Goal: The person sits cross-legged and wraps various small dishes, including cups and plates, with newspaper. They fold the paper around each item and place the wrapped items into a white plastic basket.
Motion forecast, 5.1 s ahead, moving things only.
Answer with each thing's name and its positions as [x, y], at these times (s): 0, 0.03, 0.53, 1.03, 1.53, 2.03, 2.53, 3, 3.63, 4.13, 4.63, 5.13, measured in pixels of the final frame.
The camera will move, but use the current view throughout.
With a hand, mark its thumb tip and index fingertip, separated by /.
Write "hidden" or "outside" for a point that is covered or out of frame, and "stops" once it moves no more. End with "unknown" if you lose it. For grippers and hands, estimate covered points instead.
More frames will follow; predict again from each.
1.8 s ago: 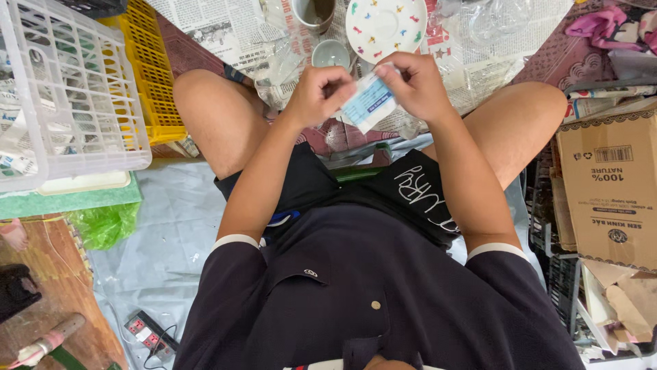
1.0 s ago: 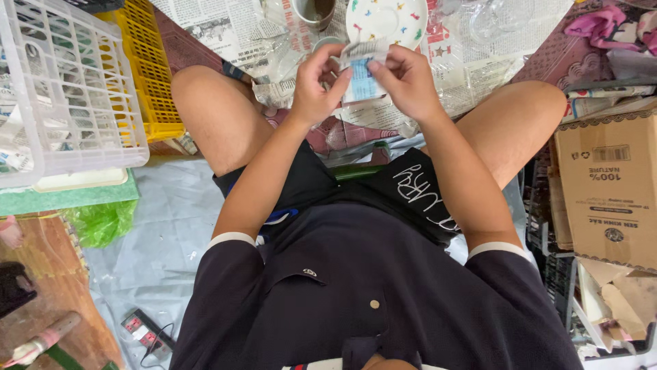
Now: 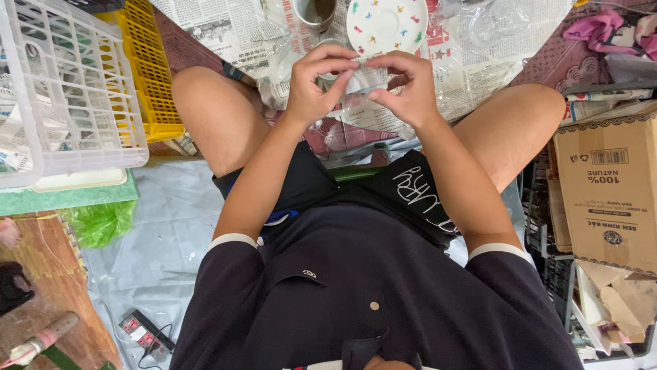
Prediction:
small newspaper piece with blue print: [365, 80] [364, 80] [367, 70] [363, 73] [359, 83] [299, 89] outside outside stops
left hand: [346, 73]/[353, 67] [348, 73]/[354, 66] [348, 65]/[351, 59] [347, 66]/[350, 58] [348, 72]/[351, 64] [267, 95]/[261, 84] outside [127, 11]/outside outside outside outside outside
right hand: [367, 89]/[370, 66] [366, 89]/[370, 66] [373, 67]/[383, 41] [378, 61]/[375, 67] [372, 70]/[368, 68] [341, 127]/[336, 82] [234, 201]/[191, 170] [247, 171]/[212, 139] [286, 129]/[268, 88] [285, 131]/[268, 97] [282, 121]/[266, 93] [282, 123]/[266, 89]

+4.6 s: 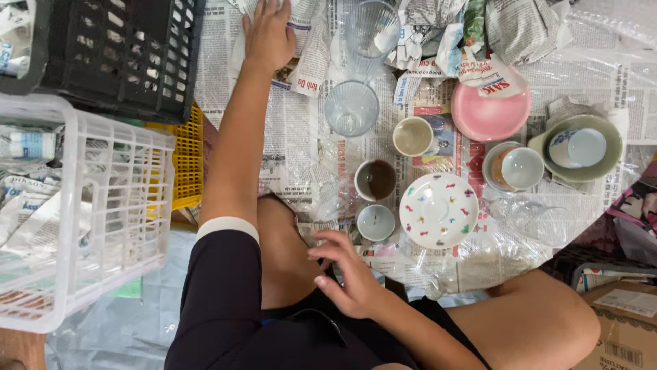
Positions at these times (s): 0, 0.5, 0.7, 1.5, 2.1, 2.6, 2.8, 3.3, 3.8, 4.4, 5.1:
newspaper piece with red lettering and blue stripe: [292, 18] [284, 24] [261, 81] [359, 311] [415, 275] [396, 283] [414, 275] [417, 301] [431, 307] [399, 317] [441, 305]
left hand: [288, 28]/outside [272, 45]/[278, 36] [266, 105]/[263, 82] [365, 285]/[383, 274] [373, 286]/[392, 247] [374, 259]/[386, 248] [375, 257]/[383, 253] [351, 273]/[387, 282] [376, 299]/[405, 289] [402, 283]/[401, 277] [398, 281]/[399, 274]
right hand: [320, 278]/[314, 252] [322, 289]/[320, 261] [332, 300]/[337, 275] [371, 323]/[383, 287] [429, 271]/[423, 264] [425, 278]/[423, 270] [427, 272]/[431, 259] [445, 287]/[435, 272] [443, 280]/[454, 269] [423, 279]/[419, 275] [488, 270]/[480, 265]

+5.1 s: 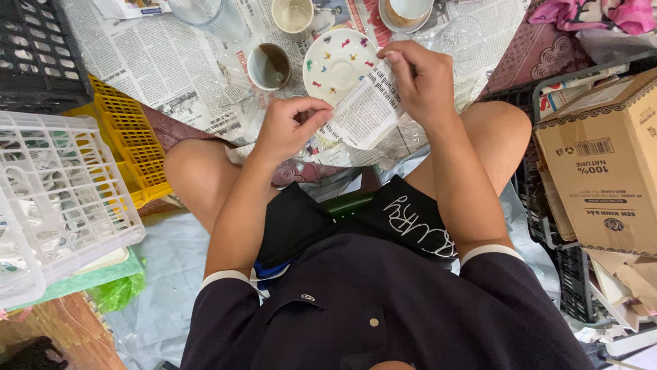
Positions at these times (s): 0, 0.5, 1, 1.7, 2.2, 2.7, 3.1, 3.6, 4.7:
newspaper piece with red lettering and blue stripe: [366, 109] [335, 133] [345, 124] [316, 91] [317, 77] [323, 92] [327, 101] [328, 108] [331, 99]
left hand: [330, 116]/[329, 111] [329, 108]/[326, 103] [323, 108]/[320, 106] [309, 99]/[307, 94] [310, 95]/[312, 90] [312, 98]/[314, 96] [307, 105]/[310, 90] [295, 111]/[314, 109] [310, 91]/[315, 75]
right hand: [389, 51]/[383, 53] [340, 97]/[340, 95] [381, 54]/[371, 52] [342, 93]/[335, 88] [334, 101]/[336, 80] [344, 86]/[339, 87] [348, 90]/[341, 83] [343, 97]/[340, 93] [335, 101]/[342, 65]

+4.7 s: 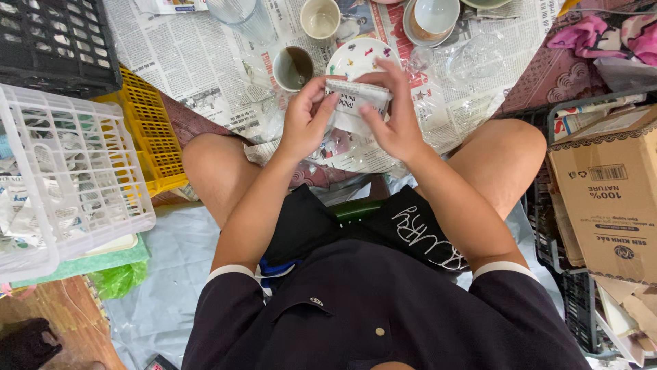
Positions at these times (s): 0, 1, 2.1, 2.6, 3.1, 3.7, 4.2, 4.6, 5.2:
newspaper piece with red lettering and blue stripe: [356, 106] [366, 119] [360, 103] [357, 105] [350, 108] [361, 110] [360, 112] [353, 117] [350, 100]
left hand: [336, 96]/[342, 81] [341, 110]/[344, 111] [350, 115]/[352, 104] [325, 105]/[337, 96] [331, 125]/[345, 95] [349, 113]/[350, 107] [351, 120]/[351, 111] [335, 110]/[343, 108] [349, 106]/[341, 89]
right hand: [361, 107]/[372, 73] [378, 88]/[373, 87] [376, 92]/[378, 86] [376, 96]/[374, 91] [363, 102]/[366, 85] [379, 85]/[376, 82] [361, 109]/[365, 82] [367, 107]/[359, 104] [361, 102]/[365, 95]

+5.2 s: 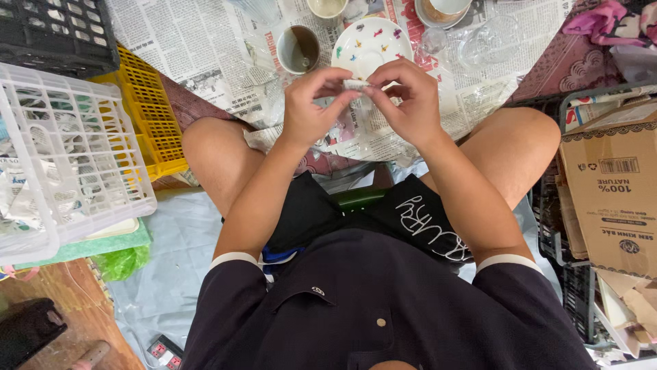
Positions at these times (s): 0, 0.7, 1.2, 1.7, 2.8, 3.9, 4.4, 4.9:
newspaper piece with red lettering and blue stripe: [357, 86] [359, 86] [355, 83] [279, 86] hidden hidden hidden hidden
long newspaper strip with photo: [261, 138] [261, 138] [261, 138] hidden hidden [256, 120] [293, 125] [356, 119]
left hand: [355, 93]/[348, 75] [346, 80]/[348, 71] [349, 88]/[348, 80] [262, 83]/[264, 73] [178, 189]/[151, 155] [235, 110]/[245, 105] [291, 117]/[293, 125] [324, 97]/[330, 105]
right hand: [369, 89]/[373, 82] [363, 89]/[369, 88] [363, 89]/[364, 88] [350, 110]/[345, 83] [311, 148]/[295, 139] [336, 134]/[338, 126] [342, 125]/[337, 93] [369, 99]/[361, 100]

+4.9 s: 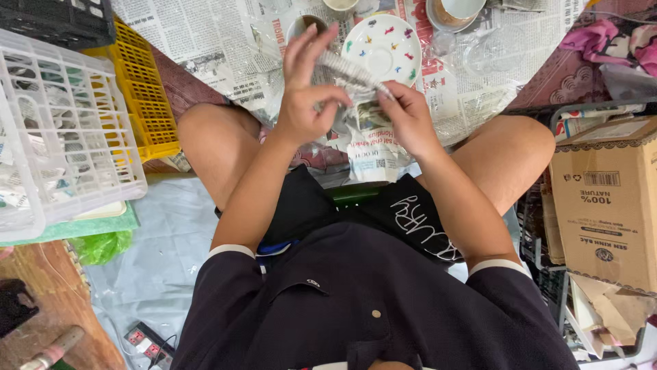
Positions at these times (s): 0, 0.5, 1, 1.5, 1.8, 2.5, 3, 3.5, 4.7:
long newspaper strip with photo: [368, 115] [359, 134] [354, 128] [359, 128] [374, 103] [370, 124] [364, 112] [351, 96] [354, 89]
left hand: [338, 92]/[343, 99] [356, 96]/[355, 89] [361, 94]/[355, 96] [354, 79]/[354, 82] [372, 108]/[367, 107] [339, 97]/[349, 98] [334, 97]/[349, 103] [319, 87]/[335, 86] [344, 76]/[342, 67]
right hand: [380, 97]/[372, 97] [373, 96]/[370, 94] [385, 80]/[381, 80] [389, 75]/[389, 92] [395, 79]/[394, 61] [398, 81]/[387, 79] [377, 96]/[395, 68] [372, 99]/[379, 88] [366, 105]/[370, 81]

